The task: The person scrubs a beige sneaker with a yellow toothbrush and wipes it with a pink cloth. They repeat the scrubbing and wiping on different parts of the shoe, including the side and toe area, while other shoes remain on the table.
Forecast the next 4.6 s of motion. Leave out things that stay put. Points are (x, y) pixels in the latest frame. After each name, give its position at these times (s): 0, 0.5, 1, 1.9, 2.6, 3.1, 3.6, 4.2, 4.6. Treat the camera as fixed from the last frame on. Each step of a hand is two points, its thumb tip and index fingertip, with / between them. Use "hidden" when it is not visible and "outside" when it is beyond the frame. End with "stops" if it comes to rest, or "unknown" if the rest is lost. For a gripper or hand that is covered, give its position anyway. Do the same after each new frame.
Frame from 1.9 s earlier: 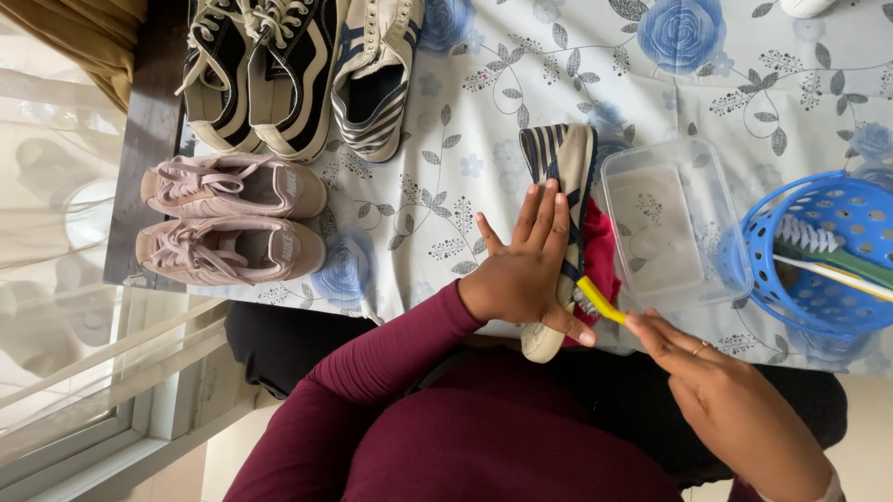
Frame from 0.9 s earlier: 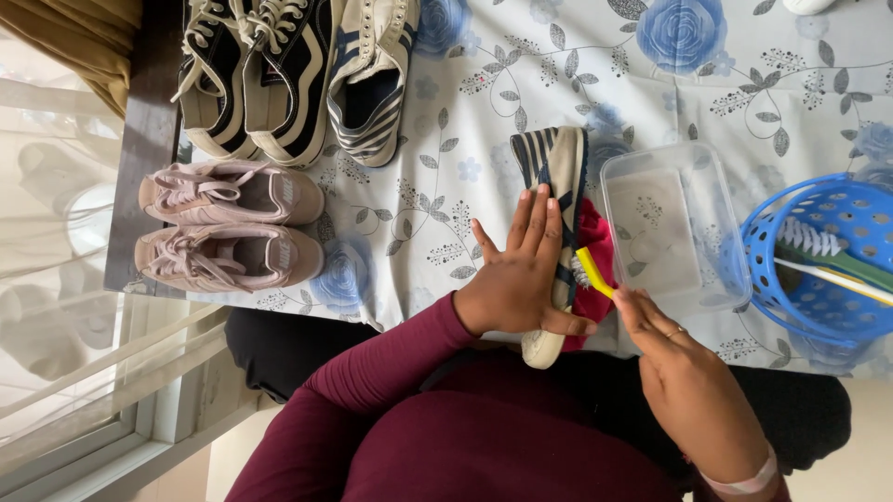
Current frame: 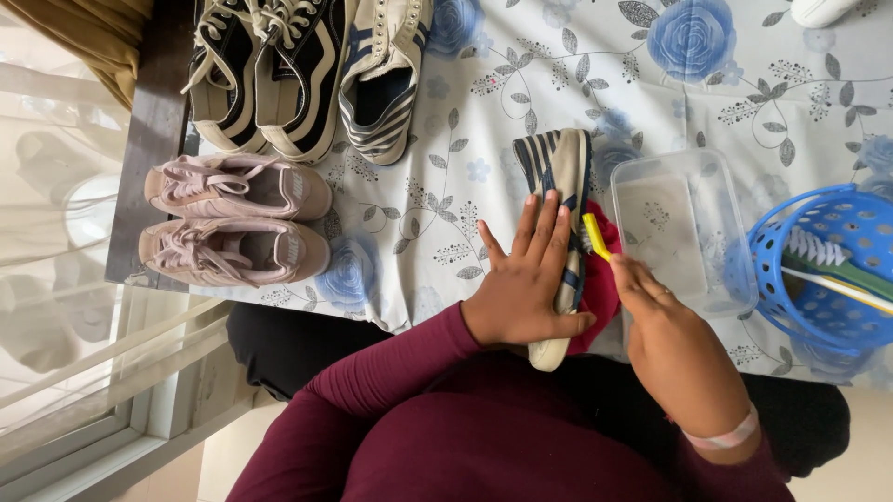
yellow toothbrush: (601, 248) (591, 216) (591, 192) (590, 197) (667, 216) (642, 223) (657, 263) stops
pink cloth: (599, 282) (599, 282) (599, 282) (599, 282) (599, 282) (599, 282) (578, 280) (573, 217) (575, 229)
beige sneaker with navy stripes: (558, 247) (557, 245) (556, 246) (556, 244) (557, 245) (550, 247) (545, 247) (535, 252) (536, 250)
left hand: (594, 320)/(567, 210) (594, 313)/(563, 208) (588, 315)/(568, 209) (589, 312)/(568, 209) (590, 313)/(566, 211) (578, 310)/(558, 209) (558, 308)/(553, 211) (546, 313)/(551, 216) (551, 314)/(555, 215)
right hand: (637, 317)/(610, 259) (625, 282)/(603, 226) (611, 264)/(609, 201) (612, 278)/(609, 215) (697, 276)/(677, 224) (643, 257)/(646, 213) (593, 241)/(601, 218) (575, 172)/(589, 160) (559, 159)/(557, 130)

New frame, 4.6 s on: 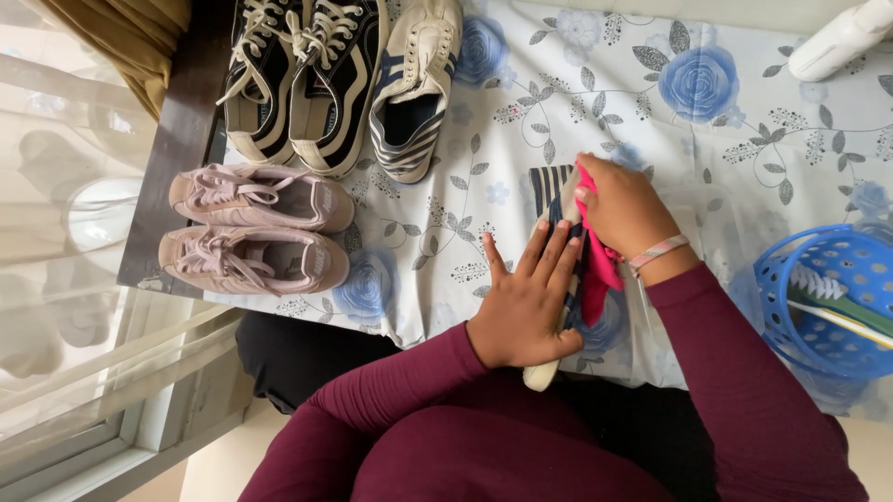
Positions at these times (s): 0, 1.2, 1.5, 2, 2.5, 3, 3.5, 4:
pink cloth: (596, 254) (596, 267) (595, 296) (594, 300) (589, 347) (588, 337) (578, 326) (586, 328)
left hand: (570, 334)/(576, 240) (573, 334)/(577, 238) (575, 334)/(576, 239) (574, 333)/(576, 239) (593, 337)/(574, 241) (597, 349)/(573, 243) (570, 335)/(570, 239) (572, 340)/(571, 240)
right hand: (576, 188)/(574, 160) (604, 277)/(602, 266) (586, 292)/(588, 264) (588, 285)/(579, 266) (592, 349)/(568, 322) (584, 336)/(573, 311) (574, 327)/(566, 315) (581, 296)/(575, 290)

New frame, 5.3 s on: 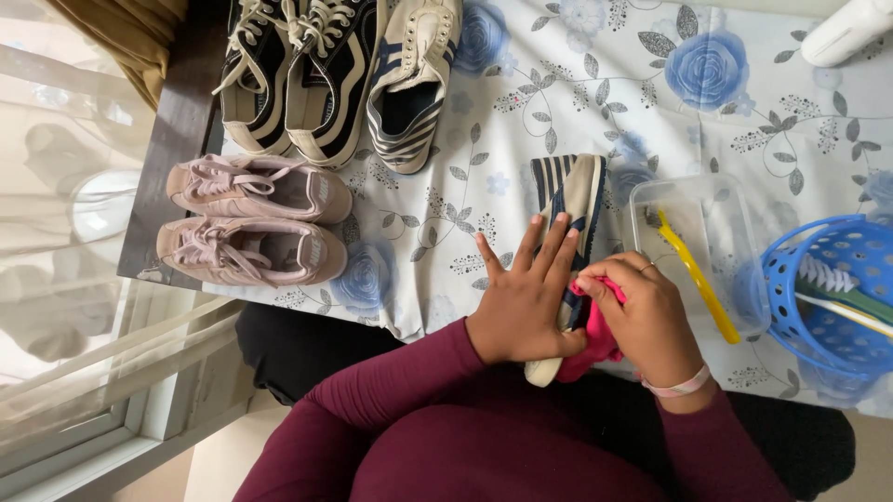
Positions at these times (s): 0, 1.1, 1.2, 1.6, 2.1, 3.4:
pink cloth: (596, 328) (601, 242) (598, 246) (592, 245) (594, 223) (597, 290)
left hand: (574, 335)/(573, 232) (575, 339)/(580, 236) (573, 340)/(579, 235) (575, 333)/(575, 231) (577, 332)/(576, 230) (596, 339)/(579, 234)
right hand: (583, 281)/(583, 275) (604, 177)/(607, 148) (598, 184)/(596, 156) (594, 202)/(595, 167) (593, 237)/(598, 219) (617, 326)/(623, 333)

